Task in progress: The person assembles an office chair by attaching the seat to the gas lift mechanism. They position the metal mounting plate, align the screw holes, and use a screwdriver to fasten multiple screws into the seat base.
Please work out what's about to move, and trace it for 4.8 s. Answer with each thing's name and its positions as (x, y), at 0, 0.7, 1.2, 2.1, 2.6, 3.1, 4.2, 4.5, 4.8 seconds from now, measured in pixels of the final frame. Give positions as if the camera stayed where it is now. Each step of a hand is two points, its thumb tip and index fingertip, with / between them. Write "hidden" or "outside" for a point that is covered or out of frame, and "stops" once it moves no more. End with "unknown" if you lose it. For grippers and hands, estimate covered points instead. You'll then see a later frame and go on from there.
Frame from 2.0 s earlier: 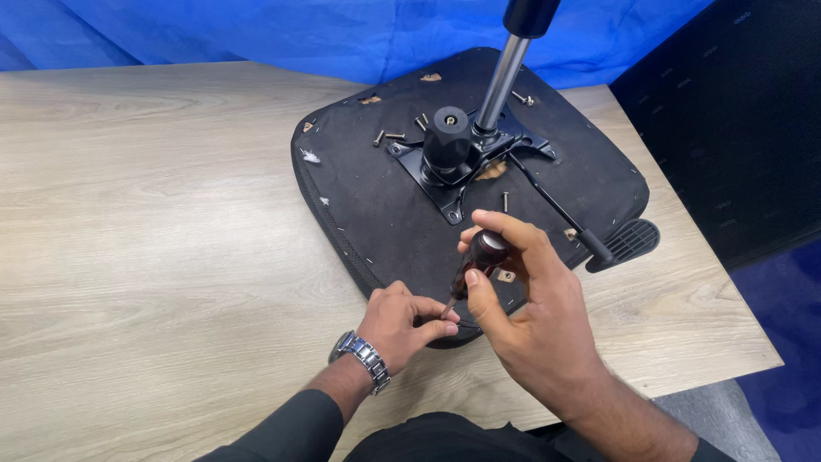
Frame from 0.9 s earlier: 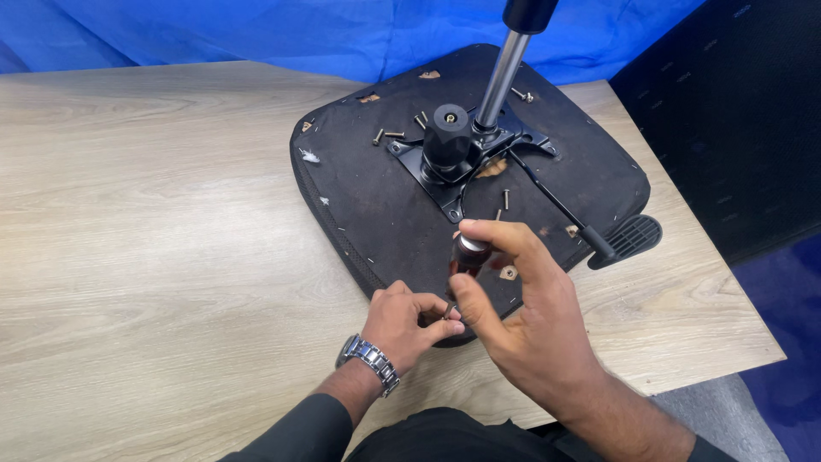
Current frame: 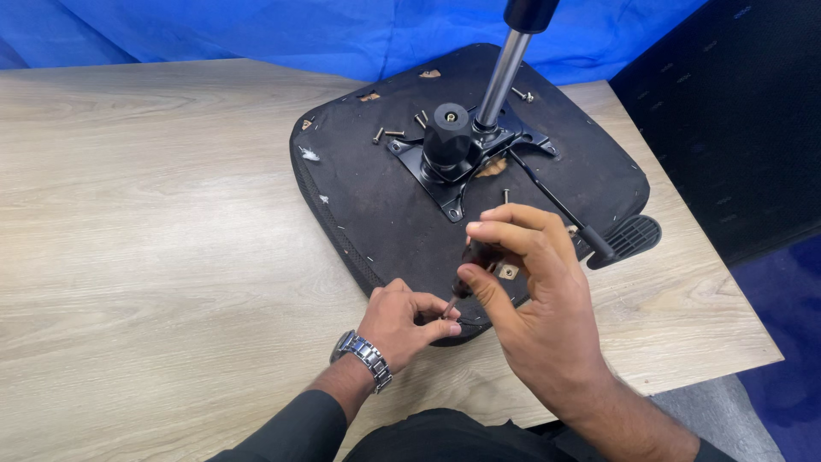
screwdriver with dark red handle: (472, 266) (475, 262) (488, 264) (479, 258) (473, 254) (481, 260) (472, 272) (458, 261) (475, 266)
right hand: (464, 276)/(477, 230) (470, 276)/(474, 222) (483, 275)/(499, 218) (473, 274)/(489, 213) (460, 277)/(484, 215) (456, 275)/(479, 219) (447, 296)/(473, 234) (460, 283)/(460, 223) (446, 284)/(475, 233)

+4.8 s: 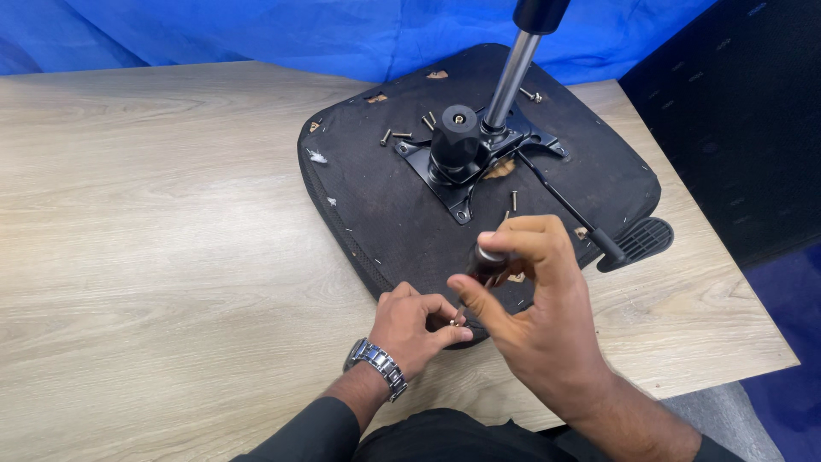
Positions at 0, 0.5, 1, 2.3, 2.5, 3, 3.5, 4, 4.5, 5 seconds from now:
screwdriver with dark red handle: (484, 268) (491, 268) (488, 255) (513, 277) (514, 269) (518, 285) (503, 322) (498, 339) (567, 308) (604, 250)
gas lift mechanism with mounting plate and chair base: (484, 149) (484, 149) (484, 149) (484, 149) (484, 149) (484, 149) (484, 149) (484, 149) (484, 149) (568, 134)
metal screw: (453, 322) (451, 318) (445, 313) (490, 260) (492, 260) (498, 237) stops
left hand: (473, 335)/(457, 323) (462, 327)/(452, 315) (457, 322)/(452, 313) (489, 256)/(488, 257) (486, 254)/(483, 256) (449, 286)/(453, 276) (455, 345)/(467, 320) (435, 343)/(456, 321) (436, 280)/(427, 261) (489, 164)/(454, 132)
right hand: (455, 286)/(484, 235) (462, 288)/(487, 232) (470, 271)/(490, 206) (481, 276)/(492, 277) (487, 268)/(488, 276) (494, 291)/(498, 291) (488, 331)/(486, 303) (485, 354)/(480, 302) (536, 308)/(542, 313) (583, 252)/(582, 228)

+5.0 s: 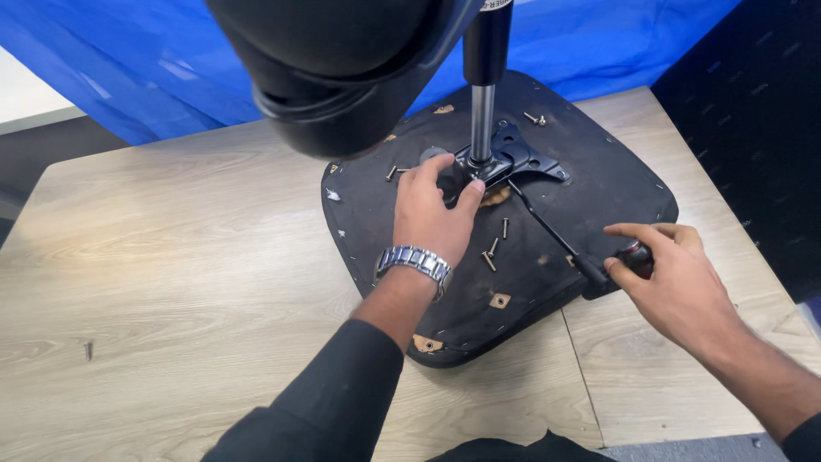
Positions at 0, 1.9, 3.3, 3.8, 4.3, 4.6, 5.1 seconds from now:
screwdriver with dark red handle: (636, 259) hidden (518, 210) (487, 206) (470, 196) (463, 192) (478, 198)
gas lift mechanism with mounting plate and chair base: (481, 167) (484, 182) (429, 192) (439, 213) (412, 199) (408, 201) (421, 202)
left hand: (479, 185)/(448, 157) (552, 292)/(548, 309) (403, 310)/(394, 324) (389, 309)/(368, 320) (390, 311)/(368, 309) (379, 309)/(362, 318) (370, 304)/(360, 319)

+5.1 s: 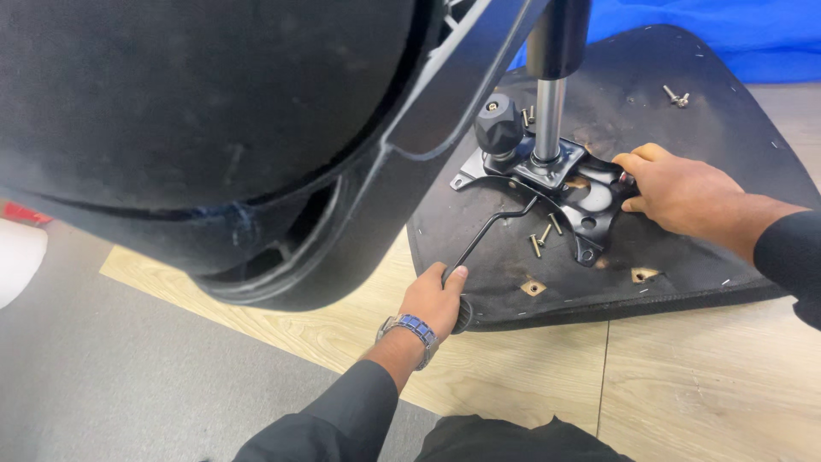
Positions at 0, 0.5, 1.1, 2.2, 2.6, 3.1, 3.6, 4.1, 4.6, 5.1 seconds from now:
screwdriver with dark red handle: (626, 180) (667, 204) (701, 224) (695, 240) (696, 242) (695, 243) (694, 244) (696, 241) (697, 237) (697, 233)
gas lift mechanism with mounting plate and chair base: (549, 171) (583, 182) (614, 191) (611, 196) (612, 195) (611, 194) (611, 194) (615, 193) (622, 196) (623, 193)
left hand: (461, 268)/(449, 277) (466, 260)/(453, 265) (481, 252)/(464, 257) (561, 279)/(585, 232) (559, 263)/(577, 238) (560, 281)/(582, 230) (565, 260)/(574, 240) (554, 264)/(566, 245) (544, 274)/(543, 263) (541, 283)/(536, 270)
right hand: (625, 209)/(618, 161) (658, 232)/(662, 182) (687, 244)/(696, 199) (684, 258)/(698, 215) (684, 260)/(699, 217) (681, 257)/(698, 216) (681, 260)/(697, 217) (683, 260)/(700, 216) (684, 264)/(707, 224) (684, 262)/(712, 223)

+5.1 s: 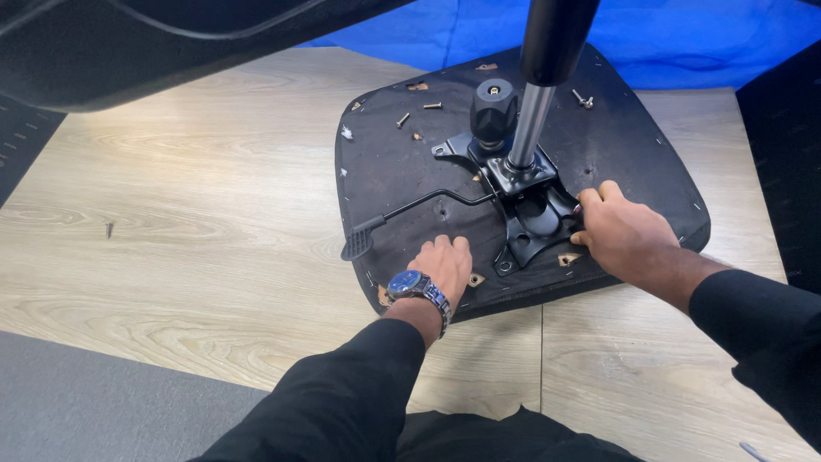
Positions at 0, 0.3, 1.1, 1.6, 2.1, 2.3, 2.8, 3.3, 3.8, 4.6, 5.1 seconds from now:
screwdriver with dark red handle: (579, 210) (577, 214) (546, 211) (540, 227) (534, 242) (542, 238) (542, 164) hidden hidden (594, 183) (542, 182)
gas lift mechanism with mounting plate and chair base: (521, 178) (521, 177) (507, 168) (454, 211) (496, 180) (487, 180) (482, 180) (473, 184) (499, 191) (476, 175) (482, 160)
left hand: (455, 266)/(451, 254) (456, 258)/(448, 257) (477, 268)/(469, 268) (491, 258)/(484, 247) (502, 234)/(465, 244) (523, 246)/(455, 242) (527, 245)/(467, 231) (507, 245)/(483, 233) (502, 245)/(493, 234) (484, 246)/(464, 244) (513, 150)/(466, 148)
right hand: (571, 235)/(589, 202) (565, 236)/(585, 205) (536, 234)/(561, 210) (517, 247)/(517, 230) (533, 259)/(526, 218) (541, 252)/(523, 217) (537, 183)/(521, 145) (528, 172)/(512, 160) (550, 196)/(541, 178) (541, 177)/(540, 133) (536, 202)/(519, 159)

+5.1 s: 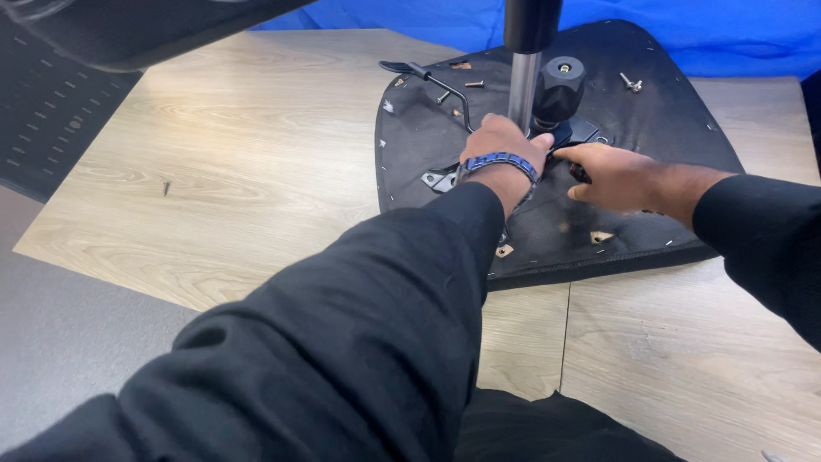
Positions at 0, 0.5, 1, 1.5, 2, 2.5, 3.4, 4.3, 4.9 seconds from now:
screwdriver with dark red handle: (580, 172) (565, 169) (560, 175) (568, 173) (576, 170) (547, 153) (579, 164) (588, 160) (615, 164)
gas lift mechanism with mounting plate and chair base: (516, 148) (526, 154) (517, 148) (468, 168) (477, 155) (486, 143) (510, 154) (521, 147) (529, 143)
left hand: (545, 134)/(499, 134) (528, 108)/(498, 120) (513, 103)/(490, 115) (491, 107)/(471, 104) (452, 182)/(437, 183) (448, 203)/(436, 206) (447, 206)/(431, 201) (495, 199)/(467, 178) (495, 202)/(474, 172)
right hand: (571, 192)/(557, 149) (563, 194)/(545, 142) (570, 192)/(541, 149) (556, 199)/(527, 162) (570, 187)/(576, 168) (542, 172)/(526, 136) (577, 175)/(581, 167) (590, 168)/(592, 165) (612, 174)/(613, 170)

